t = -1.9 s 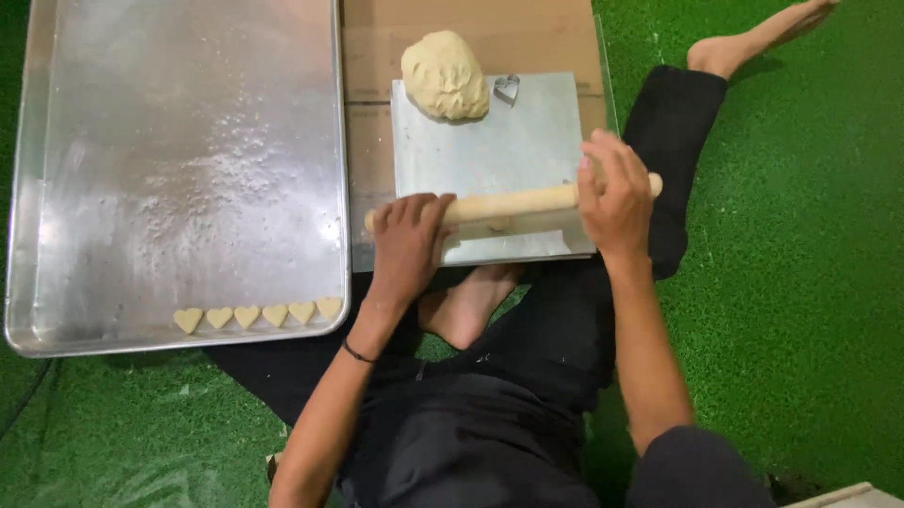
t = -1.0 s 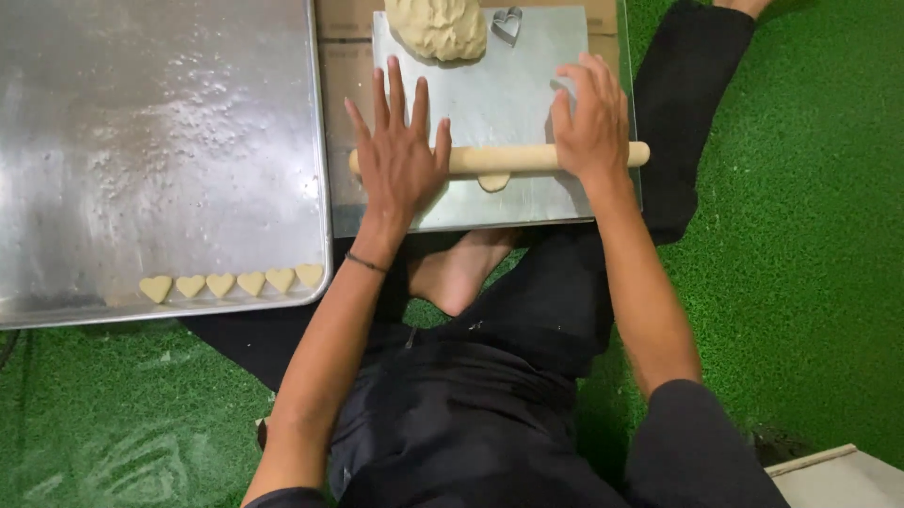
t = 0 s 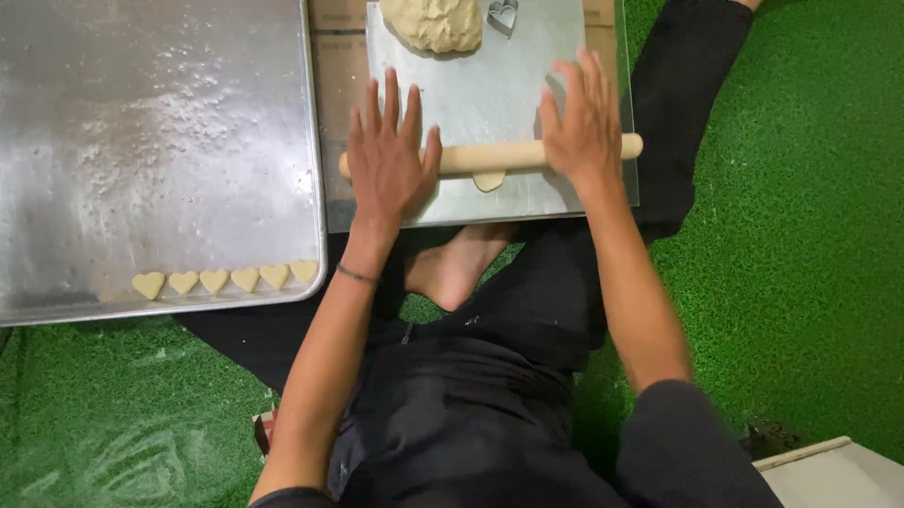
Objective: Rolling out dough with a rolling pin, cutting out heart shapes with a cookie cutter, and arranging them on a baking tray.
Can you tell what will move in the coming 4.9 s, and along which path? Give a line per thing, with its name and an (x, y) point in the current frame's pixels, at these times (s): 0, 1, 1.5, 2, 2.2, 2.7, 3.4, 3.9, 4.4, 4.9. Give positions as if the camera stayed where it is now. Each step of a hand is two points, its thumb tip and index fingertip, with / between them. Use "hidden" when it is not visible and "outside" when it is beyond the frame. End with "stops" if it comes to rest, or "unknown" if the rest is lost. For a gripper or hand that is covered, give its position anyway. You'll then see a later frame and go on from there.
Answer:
wooden rolling pin: (492, 157) (492, 179) (486, 142) (487, 210) (501, 225) (499, 228) (499, 229) (499, 173) (494, 144) (491, 137)
small flat dough piece / dough heart: (489, 174) (490, 159) (491, 169) (487, 171) (484, 172) (483, 180) (492, 168) (495, 155) stops
left hand: (435, 130)/(412, 82) (449, 173)/(411, 123) (431, 95)/(377, 36) (453, 232)/(432, 203) (466, 246)/(445, 214) (464, 246)/(443, 217) (463, 244)/(442, 216) (458, 192)/(440, 161) (447, 133)/(429, 92) (447, 101)/(415, 51)
right hand: (547, 95)/(556, 66) (541, 151)/(560, 108) (534, 75)/(558, 29) (517, 170)/(515, 144) (490, 166)/(478, 136) (489, 169)/(492, 162) (513, 167)/(508, 143) (555, 118)/(554, 111) (543, 77)/(542, 66) (545, 57)/(554, 27)

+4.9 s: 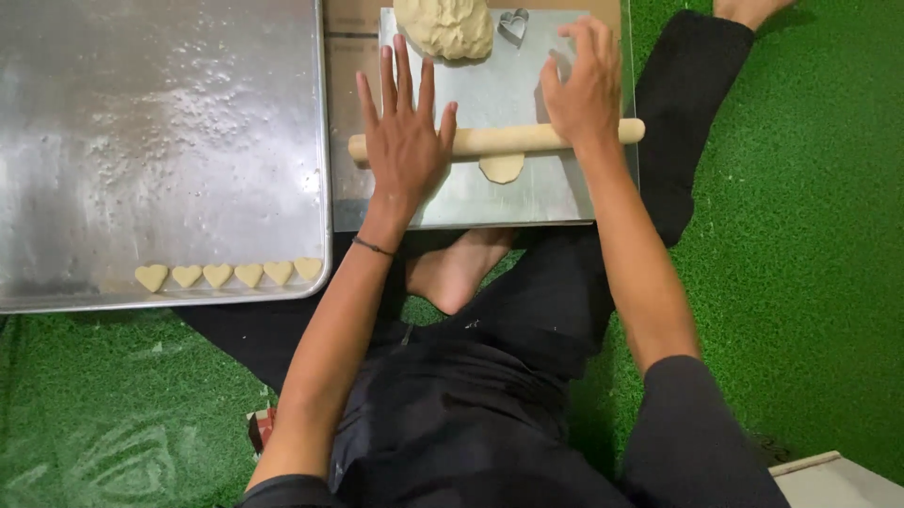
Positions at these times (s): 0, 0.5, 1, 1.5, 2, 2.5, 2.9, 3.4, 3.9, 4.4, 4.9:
wooden rolling pin: (497, 140) (496, 160) (496, 168) (500, 207) (497, 218) (496, 220) (494, 219) (497, 211) stops
metal heart-shaped cookie cutter: (513, 24) (513, 24) (513, 24) (513, 24) (512, 143) (501, 158) hidden hidden hidden hidden (509, 151)
left hand: (455, 103)/(425, 52) (462, 151)/(432, 111) (465, 171)/(440, 135) (464, 223)/(456, 195) (463, 228)/(456, 202) (468, 234)/(463, 208) (463, 228)/(457, 203) (472, 225)/(450, 195) (471, 223)/(451, 193) (471, 224)/(452, 192) (476, 232)/(455, 196)
right hand: (552, 63)/(562, 34) (551, 101)/(555, 77) (551, 118)/(556, 95) (515, 49)/outside (514, 156)/(513, 128) (497, 154)/(506, 125) (488, 97)/(493, 58) (484, 104)/(491, 64) (480, 113)/(483, 73) (482, 108)/(487, 73) (490, 162)/(500, 136)

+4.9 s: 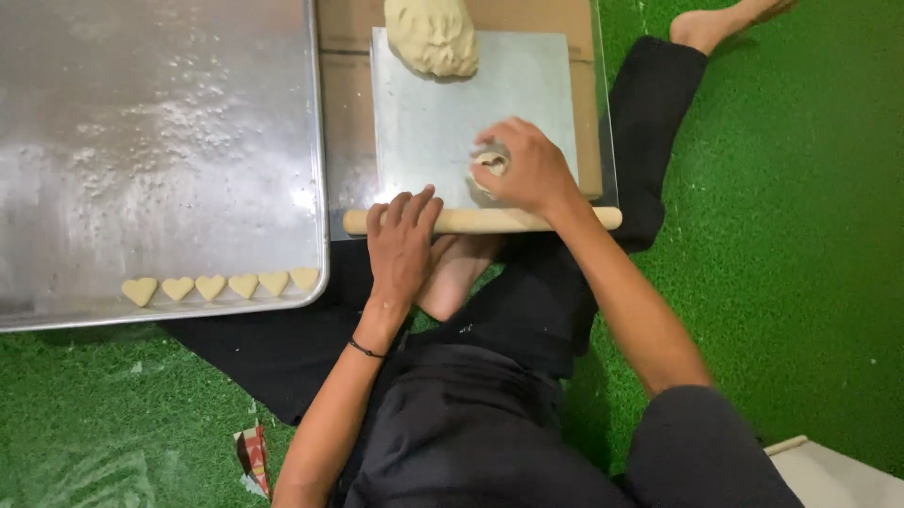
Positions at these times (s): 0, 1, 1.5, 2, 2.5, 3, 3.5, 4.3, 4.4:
metal heart-shaped cookie cutter: (490, 161) (529, 112) stops
small flat dough piece / dough heart: (489, 171) (489, 171) (491, 171) (493, 170) (493, 170) (490, 169) (488, 170) (131, 252) (101, 271)
small scrap of dough: hidden hidden (457, 162) (389, 98) stops
left hand: (459, 239)/(440, 203) (456, 238)/(441, 205) (455, 239)/(440, 204) (461, 235)/(441, 203) (458, 234)/(440, 203) (459, 234)/(440, 203) (458, 236)/(441, 201) (453, 222)/(431, 190) (446, 219)/(429, 189)
right hand: (472, 171)/(481, 147) (512, 170)/(520, 169) (463, 142)/(471, 139) (492, 168)/(504, 147) (497, 177)/(509, 164) (498, 175)/(502, 166) (492, 177)/(495, 166) (158, 245)/(152, 232) (120, 256)/(114, 249)

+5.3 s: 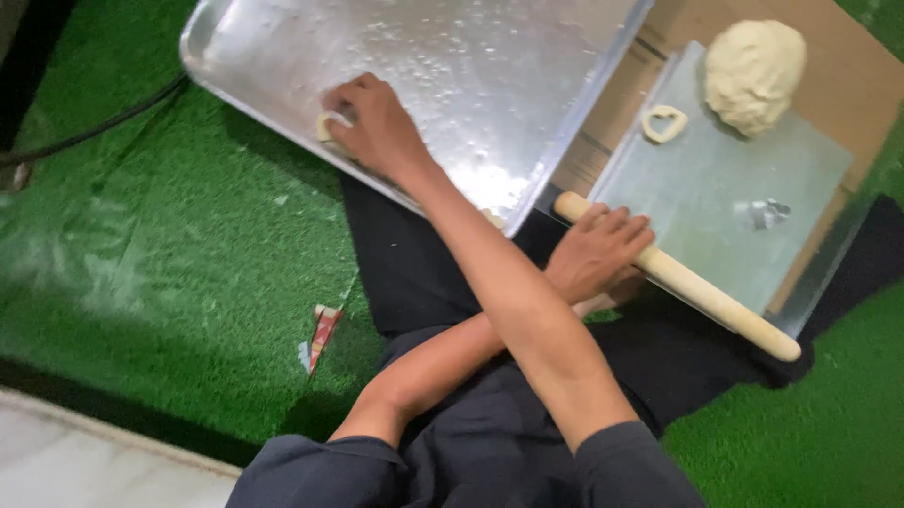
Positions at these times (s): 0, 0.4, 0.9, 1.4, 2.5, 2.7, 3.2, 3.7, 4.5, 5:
wooden rolling pin: (677, 277) (665, 288) (651, 284) stops
large lump of dough: (754, 75) (754, 75) (754, 75) (769, 88) (767, 84) (764, 86) (762, 90) (760, 81) stops
left hand: (635, 263)/(644, 232) (616, 266)/(642, 239) (634, 280)/(642, 248) (628, 285)/(647, 256) stops
right hand: (332, 124)/(329, 109) (639, 103)/(646, 77) (748, 137)/(766, 110) (751, 145)/(768, 149) (768, 139)/(772, 130) (770, 146)/(764, 142) (763, 172)/(766, 165) (756, 155)/(769, 143) (723, 185)/(736, 176) (670, 136)/(675, 122)

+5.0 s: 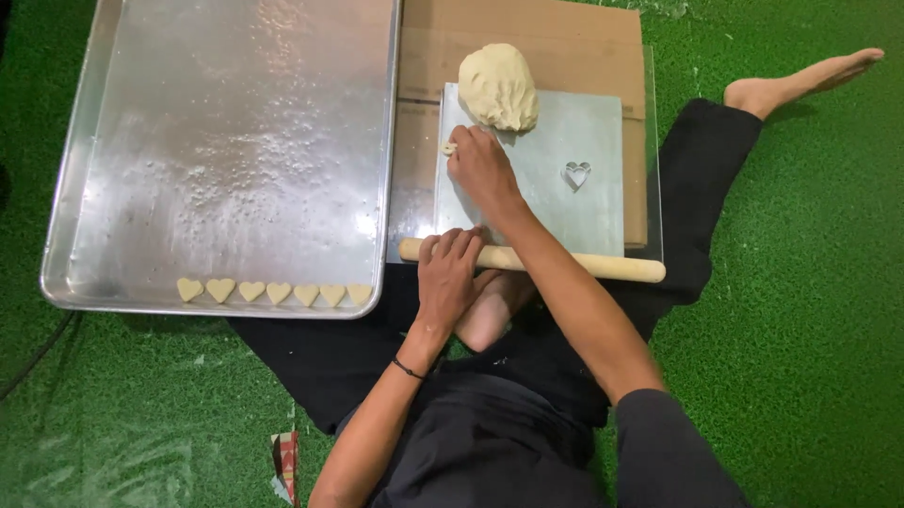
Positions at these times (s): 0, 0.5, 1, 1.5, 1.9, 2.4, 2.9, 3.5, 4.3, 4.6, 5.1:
wooden rolling pin: (531, 260) (545, 198) (522, 134) (529, 149) stops
small scrap of dough: (451, 148) (633, 216) (576, 256) (562, 245) (523, 234) (476, 221) (484, 219) (479, 218) (511, 265) (528, 280) (506, 273)
large lump of dough: (497, 87) (497, 87) (497, 87) (497, 87) (497, 87) (494, 83) (498, 78) (504, 75) (522, 99) stops
left hand: (497, 273)/(484, 244) (500, 224)/(483, 195) (504, 154)/(483, 126) (549, 269)/(557, 231) (475, 226)/(487, 224) (483, 220)/(486, 222) (487, 228)/(489, 205) (488, 233)/(482, 197) (512, 278)/(519, 250) (546, 301)/(549, 263) (499, 269)/(510, 268)
right hand: (459, 152)/(455, 141) (647, 201)/(632, 202) (582, 237)/(571, 229) (605, 227)/(565, 247) (540, 206)/(537, 195) (510, 121)/(523, 124) (532, 81)/(530, 102) (556, 77)/(545, 89) (515, 268)/(513, 247) (525, 276)/(521, 273) (521, 264)/(515, 272)

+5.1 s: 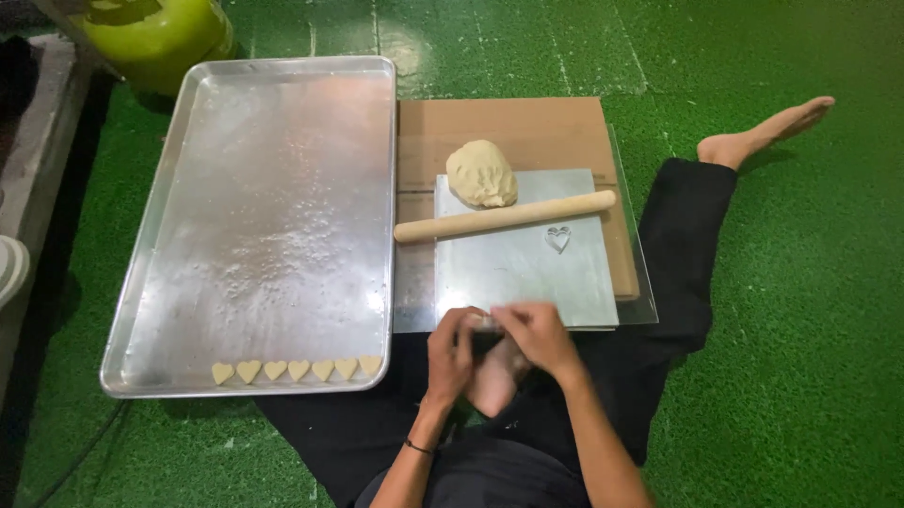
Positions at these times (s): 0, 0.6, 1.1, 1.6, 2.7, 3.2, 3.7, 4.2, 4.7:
small scrap of dough: (484, 323) (455, 313) (458, 312) (456, 302) (475, 312) (502, 317) (482, 316) (483, 319) (488, 324)
left hand: (473, 319)/(484, 317) (463, 315)/(466, 299) (466, 314)/(466, 295) (456, 308)/(457, 279) (467, 318)/(459, 286) (498, 336)/(501, 306) (481, 324)/(483, 309) (475, 337)/(483, 306) (485, 334)/(492, 310)
right hand: (500, 314)/(498, 324) (494, 200)/(499, 203) (504, 180)/(499, 177) (534, 169)/(516, 166) (489, 338)/(487, 295) (517, 317)/(509, 309) (497, 328)/(491, 306) (500, 332)/(498, 323) (499, 329)/(499, 317)

